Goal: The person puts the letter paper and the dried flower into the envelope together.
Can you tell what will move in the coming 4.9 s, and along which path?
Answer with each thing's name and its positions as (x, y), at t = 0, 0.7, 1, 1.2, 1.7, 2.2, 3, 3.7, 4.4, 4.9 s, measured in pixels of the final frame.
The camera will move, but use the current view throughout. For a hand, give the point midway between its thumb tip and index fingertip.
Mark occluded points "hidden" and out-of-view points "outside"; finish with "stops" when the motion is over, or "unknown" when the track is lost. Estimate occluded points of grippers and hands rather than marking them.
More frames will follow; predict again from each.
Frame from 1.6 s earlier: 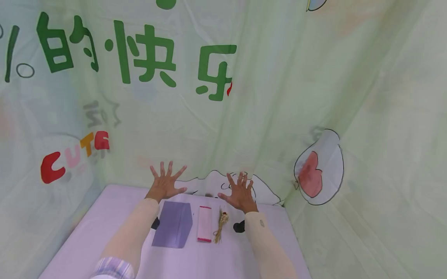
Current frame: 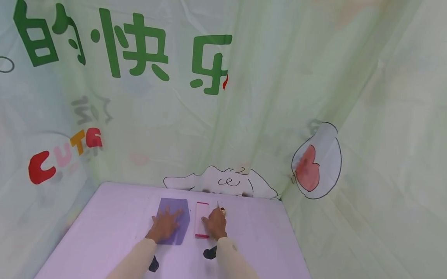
pink folded letter paper: (202, 219) (202, 219) (201, 220) (200, 221) (199, 214) (186, 218) (180, 220) hidden hidden hidden
right hand: (216, 217) (216, 220) (217, 221) (219, 220) (217, 216) (204, 218) (198, 220) (189, 220) (193, 215) (222, 207)

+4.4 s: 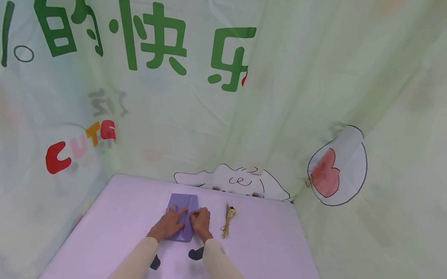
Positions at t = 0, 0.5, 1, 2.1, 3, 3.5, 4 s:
small dried flower bouquet: (228, 219) (230, 219) (232, 219) (224, 214) (191, 217) (187, 212) hidden
right hand: (203, 213) (233, 207) (241, 220) (233, 212) (203, 216) (197, 216) (195, 215)

